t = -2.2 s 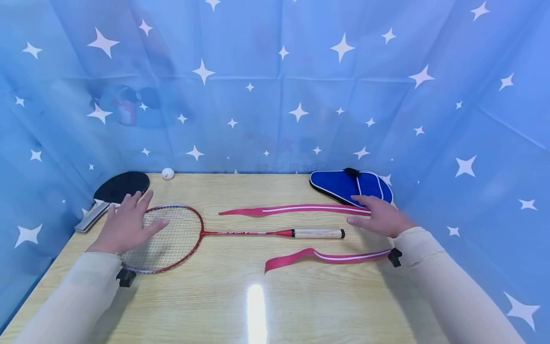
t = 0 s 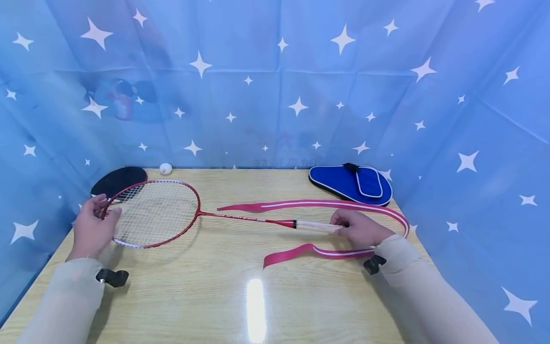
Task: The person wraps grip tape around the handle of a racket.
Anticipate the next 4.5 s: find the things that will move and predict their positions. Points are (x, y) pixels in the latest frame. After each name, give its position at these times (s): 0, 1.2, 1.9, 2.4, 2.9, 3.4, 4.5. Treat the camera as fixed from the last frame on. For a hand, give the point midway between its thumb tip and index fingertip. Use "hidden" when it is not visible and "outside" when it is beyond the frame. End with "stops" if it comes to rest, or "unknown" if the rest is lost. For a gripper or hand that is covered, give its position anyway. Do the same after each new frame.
red badminton racket: (212, 215) (212, 196) (206, 191) (202, 188) (195, 181) (184, 183) (174, 185)
left hand: (114, 200) (118, 195) (121, 190) (120, 182) (166, 191) (213, 197) (233, 210)
right hand: (340, 230) (326, 226) (316, 237) (304, 239) (296, 237) (288, 240) (277, 246)

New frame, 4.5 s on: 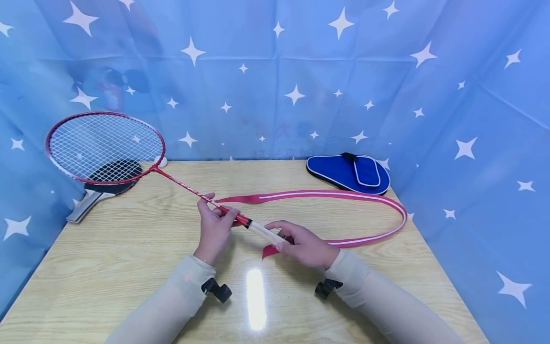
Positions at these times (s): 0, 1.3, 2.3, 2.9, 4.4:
pink grip tape: (389, 202) (389, 201) (387, 201) (385, 203) (376, 203)
right hand: (276, 237) (286, 245) (288, 223) (280, 220) (259, 214)

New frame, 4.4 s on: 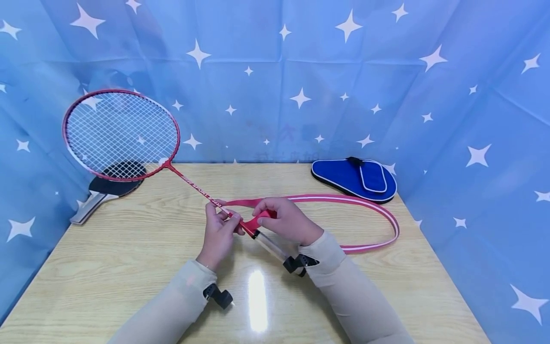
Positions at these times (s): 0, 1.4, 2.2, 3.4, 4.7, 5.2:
right hand: (262, 219) (256, 225) stops

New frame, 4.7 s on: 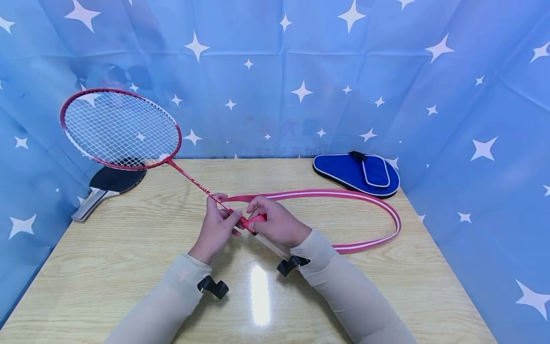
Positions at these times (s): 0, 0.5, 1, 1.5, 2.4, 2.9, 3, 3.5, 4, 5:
left hand: (240, 203) (239, 204) (239, 205) (239, 205) (240, 205) (241, 205) (241, 205) (240, 205) (248, 213) (249, 218)

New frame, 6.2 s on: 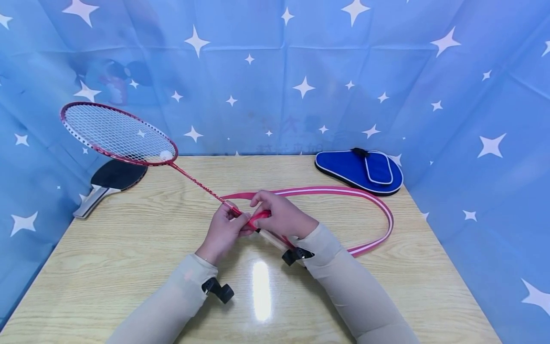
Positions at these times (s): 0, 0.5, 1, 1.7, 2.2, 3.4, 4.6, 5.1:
left hand: (253, 214) (251, 213) (250, 214) (250, 215) (252, 214) (252, 211) (247, 199) (243, 197)

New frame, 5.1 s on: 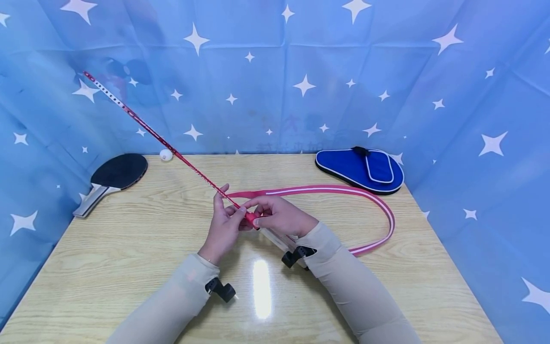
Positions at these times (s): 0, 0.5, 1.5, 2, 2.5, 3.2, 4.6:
right hand: (253, 216) (257, 217) (258, 218) (259, 217) (259, 218) (261, 215) (268, 217)

